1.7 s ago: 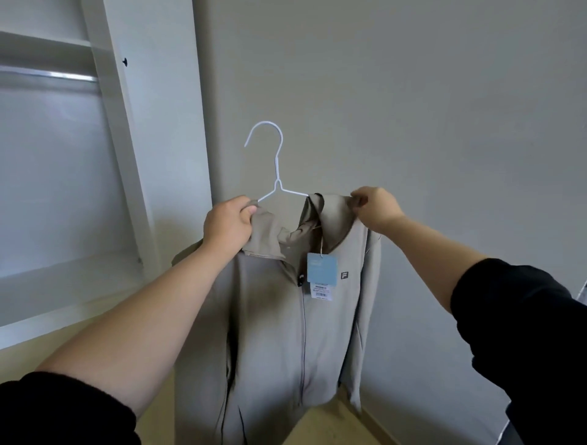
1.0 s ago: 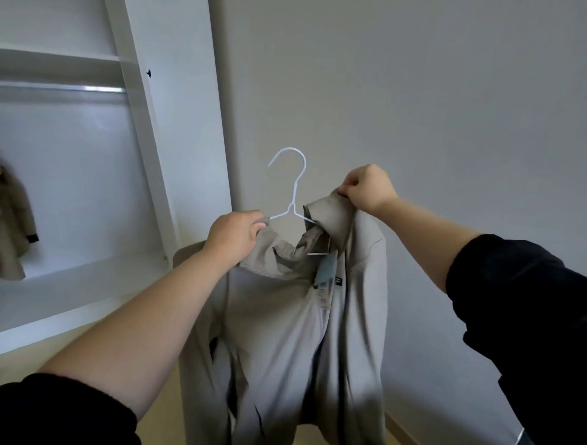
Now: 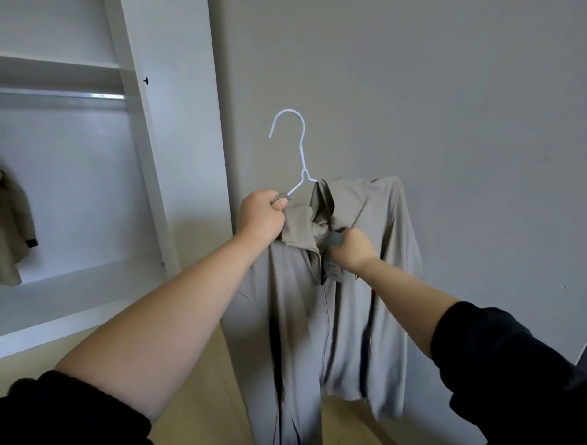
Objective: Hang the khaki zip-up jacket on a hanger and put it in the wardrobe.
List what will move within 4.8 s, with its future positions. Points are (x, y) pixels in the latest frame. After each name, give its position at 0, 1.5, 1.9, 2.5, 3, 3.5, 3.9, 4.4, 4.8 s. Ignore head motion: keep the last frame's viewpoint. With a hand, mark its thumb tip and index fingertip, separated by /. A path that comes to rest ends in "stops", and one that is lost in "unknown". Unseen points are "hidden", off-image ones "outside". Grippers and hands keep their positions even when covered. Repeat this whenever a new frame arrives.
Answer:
khaki zip-up jacket: (316, 312) (298, 332) (287, 336) (301, 327) (303, 343) (318, 328) (322, 340) (312, 342) (314, 343)
white wire hanger: (305, 176) (261, 200) (280, 194) (293, 209) (285, 201) (315, 226) (300, 197) (309, 207) (322, 196)
left hand: (276, 200)/(271, 213) (246, 221)/(250, 225) (250, 213)/(250, 226) (263, 227)/(261, 234) (253, 218)/(252, 227) (278, 229)/(283, 236) (268, 215)/(267, 227) (278, 200)/(286, 200) (270, 218)/(260, 231)
right hand: (333, 249)/(333, 249) (336, 297)/(345, 292) (336, 221)/(341, 225) (319, 190)/(319, 199) (355, 225)/(354, 229) (347, 168)/(345, 176) (332, 209)/(339, 221) (337, 223)/(348, 237) (349, 213)/(364, 225)

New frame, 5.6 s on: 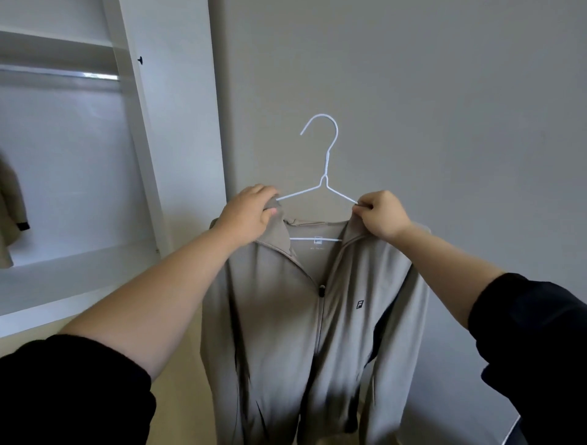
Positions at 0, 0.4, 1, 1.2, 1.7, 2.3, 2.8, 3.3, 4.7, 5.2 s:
khaki zip-up jacket: (312, 330) (318, 327) (340, 325) (378, 303) outside outside outside outside outside outside
white wire hanger: (325, 181) (324, 175) (360, 160) (415, 100) hidden outside outside outside outside outside
left hand: (273, 208)/(275, 197) (277, 199)/(266, 212) (305, 183)/(295, 199) (342, 136)/(331, 155) outside outside outside outside outside outside
right hand: (359, 207)/(365, 218) (366, 195)/(362, 189) (410, 185)/(415, 189) (488, 134)/(487, 140) unknown

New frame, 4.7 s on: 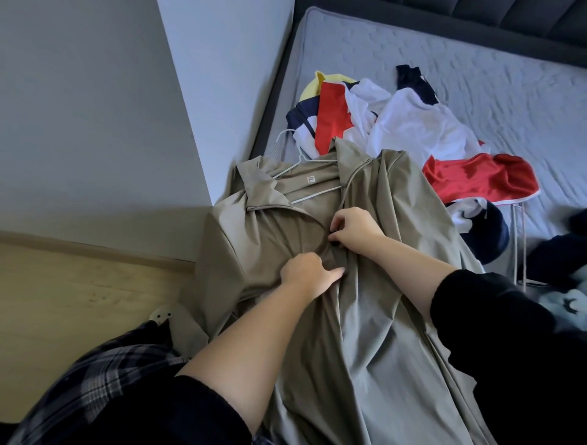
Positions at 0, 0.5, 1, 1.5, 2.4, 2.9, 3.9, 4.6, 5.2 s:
khaki zip-up jacket: (338, 298) (339, 300) (331, 301) (337, 301) (338, 300) (335, 294) (335, 287) (153, 149) hidden
white wire hanger: (301, 161) (301, 161) (301, 161) (301, 161) (301, 161) (301, 161) (331, 138) hidden hidden
left hand: (342, 266)/(315, 273) (316, 273)/(310, 280) (315, 280)/(305, 279) (319, 229)/(304, 238) (309, 213)/(295, 226) (306, 226)/(292, 236) (247, 190)/(249, 196) unknown
right hand: (332, 239)/(334, 234) (332, 219)/(329, 218) (326, 203)/(327, 203) (329, 206)/(327, 208) (321, 174)/(319, 176) (312, 187)/(310, 188) (361, 175)/(360, 152) unknown

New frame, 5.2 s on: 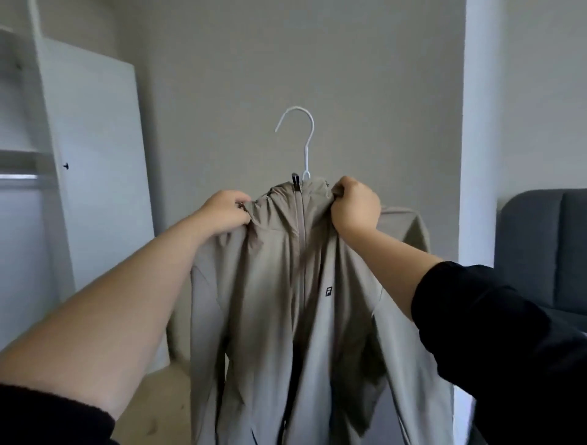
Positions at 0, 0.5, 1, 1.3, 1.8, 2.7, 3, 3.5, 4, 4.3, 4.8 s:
khaki zip-up jacket: (307, 317) (263, 314) (227, 335) (207, 341) (213, 362) (255, 369) (258, 380) (260, 375) (261, 396) (261, 403) (250, 399)
white wire hanger: (307, 175) (261, 193) (211, 209) (221, 217) (215, 240) (261, 235) (249, 248) (265, 244) (254, 269) (263, 270) (253, 270)
left hand: (249, 219)/(255, 215) (225, 225)/(214, 230) (183, 248)/(177, 236) (188, 257)/(188, 241) (188, 257)/(188, 262) (202, 285)/(211, 278) (223, 274)/(219, 288) (222, 280)/(229, 270) (231, 294)/(216, 305) (238, 290)/(225, 304) (228, 289)/(212, 305)
right hand: (346, 198)/(335, 191) (297, 213)/(286, 211) (269, 222)/(270, 224) (214, 222)/(218, 255) (246, 274)/(246, 278) (284, 251)/(289, 262) (276, 261)/(280, 271) (288, 262)/(290, 274) (280, 280)/(282, 283) (277, 277)/(294, 288) (287, 296)/(285, 295)

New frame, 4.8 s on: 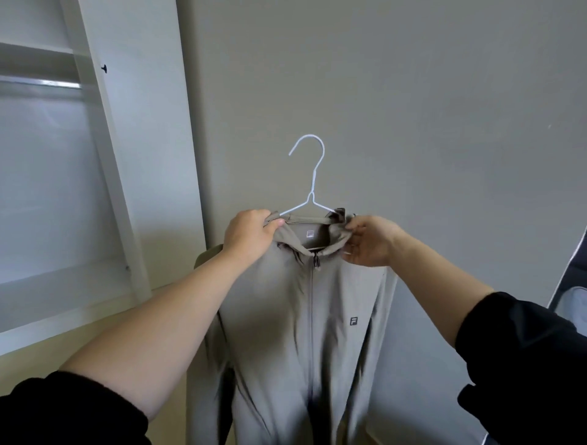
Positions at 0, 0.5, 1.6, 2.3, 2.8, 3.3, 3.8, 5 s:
khaki zip-up jacket: (298, 330) (302, 334) (307, 364) (243, 228) (174, 70) outside outside outside
white wire hanger: (311, 197) (312, 206) (305, 187) (244, 181) (177, 89) (13, 49) outside outside
left hand: (278, 216)/(261, 231) (280, 222)/(262, 237) (256, 220)/(252, 220) (207, 199)/(206, 203) (126, 97)/(134, 108) outside outside outside
right hand: (345, 232)/(344, 231) (361, 215)/(356, 209) (355, 214)/(350, 213) (278, 194)/(276, 195) (208, 96)/(216, 102) (74, 67)/(87, 77) outside/(0, 91) outside

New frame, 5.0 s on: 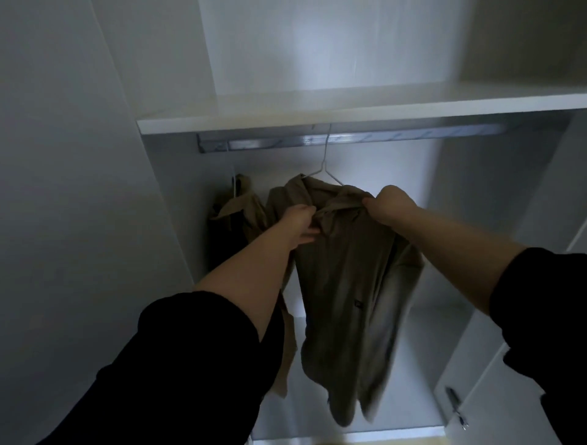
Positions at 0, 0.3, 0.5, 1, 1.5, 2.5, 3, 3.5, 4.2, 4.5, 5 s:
khaki zip-up jacket: (344, 289) (311, 292) (302, 281) (301, 266) (285, 252) (344, 320) hidden hidden hidden hidden hidden
white wire hanger: (324, 167) (299, 165) (289, 164) (277, 175) (275, 174) hidden hidden hidden hidden hidden hidden
left hand: (314, 207)/(315, 208) (289, 204)/(293, 201) (285, 201)/(284, 197) (278, 210)/(280, 212) (282, 211)/(282, 212) outside unknown
right hand: (368, 198)/(378, 206) (334, 195)/(332, 201) (319, 189)/(320, 188) (298, 212)/(297, 216) (293, 232)/(285, 233) outside unknown

